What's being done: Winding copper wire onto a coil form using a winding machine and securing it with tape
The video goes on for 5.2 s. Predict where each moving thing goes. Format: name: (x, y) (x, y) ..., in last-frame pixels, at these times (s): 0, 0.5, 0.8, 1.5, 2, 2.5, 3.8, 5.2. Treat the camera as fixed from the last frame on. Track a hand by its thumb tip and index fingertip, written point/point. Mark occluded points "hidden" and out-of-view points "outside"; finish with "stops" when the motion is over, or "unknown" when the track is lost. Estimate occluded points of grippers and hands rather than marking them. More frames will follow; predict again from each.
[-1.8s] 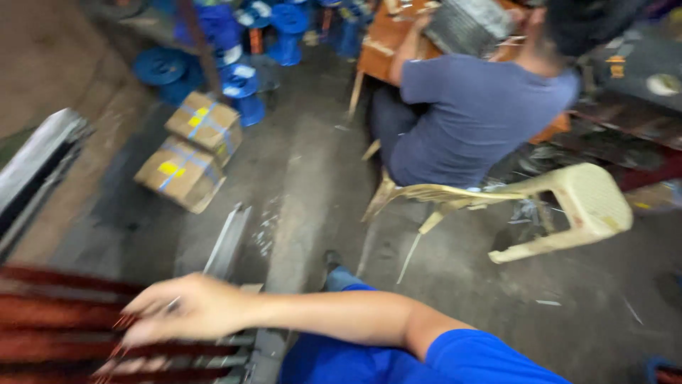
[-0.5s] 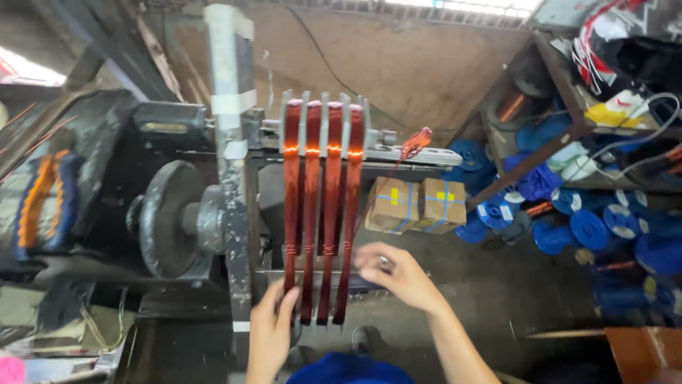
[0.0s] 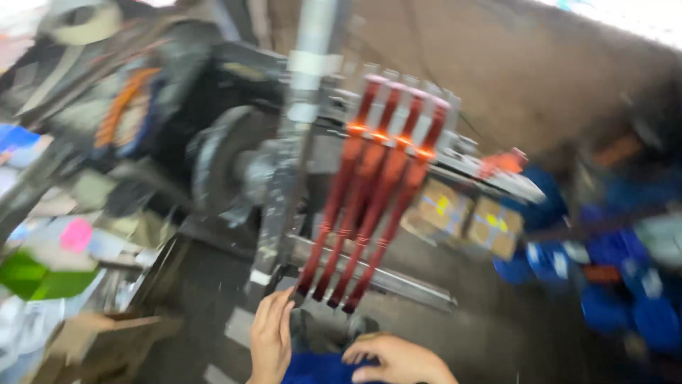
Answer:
pliers with orange and blue handles: (128, 109) (128, 109) (168, 117) (319, 375) (321, 336) (320, 334) (321, 340) (172, 50)
copper feed wire with white sleeve: hidden hidden hidden (263, 381) outside (274, 376) (289, 356) hidden
left hand: (290, 307)/(293, 290) (285, 320)/(302, 300) (282, 314)/(299, 307) (295, 323)/(300, 321) (294, 334)/(292, 331) (295, 331)/(297, 328) (295, 343)/(298, 345) (167, 379)/(188, 370)
right hand: (353, 375)/(346, 361) (102, 153)/(153, 151) (129, 102)/(173, 86) outside/(313, 383) (333, 366)/(332, 352) (338, 359)/(333, 348) (327, 363)/(334, 350) (106, 96)/(142, 62)

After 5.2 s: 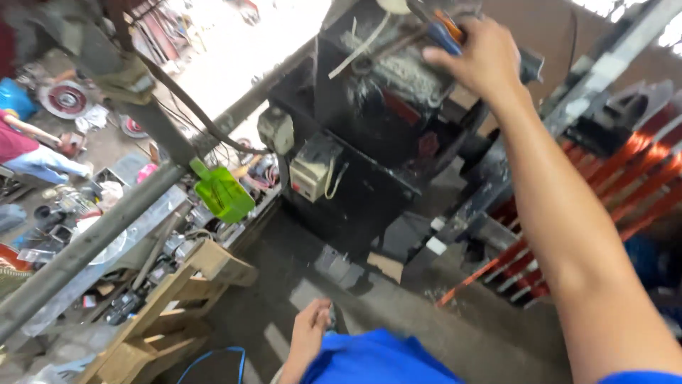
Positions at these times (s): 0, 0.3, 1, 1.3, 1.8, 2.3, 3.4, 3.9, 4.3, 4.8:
pliers with orange and blue handles: (439, 29) hidden hidden hidden hidden hidden (441, 62) stops
copper feed wire with white sleeve: hidden hidden (325, 272) (342, 314) outside outside (352, 277) (351, 247) (333, 243) (316, 236)
left hand: (326, 309)/(334, 308) (342, 252)/(342, 254) (342, 243)/(347, 240) (359, 251)/(361, 249) (387, 306)/(393, 295) (393, 304)/(400, 301) (340, 204)/(346, 208) (312, 210)/(316, 195) (315, 209)/(317, 209) (311, 225)/(311, 224)

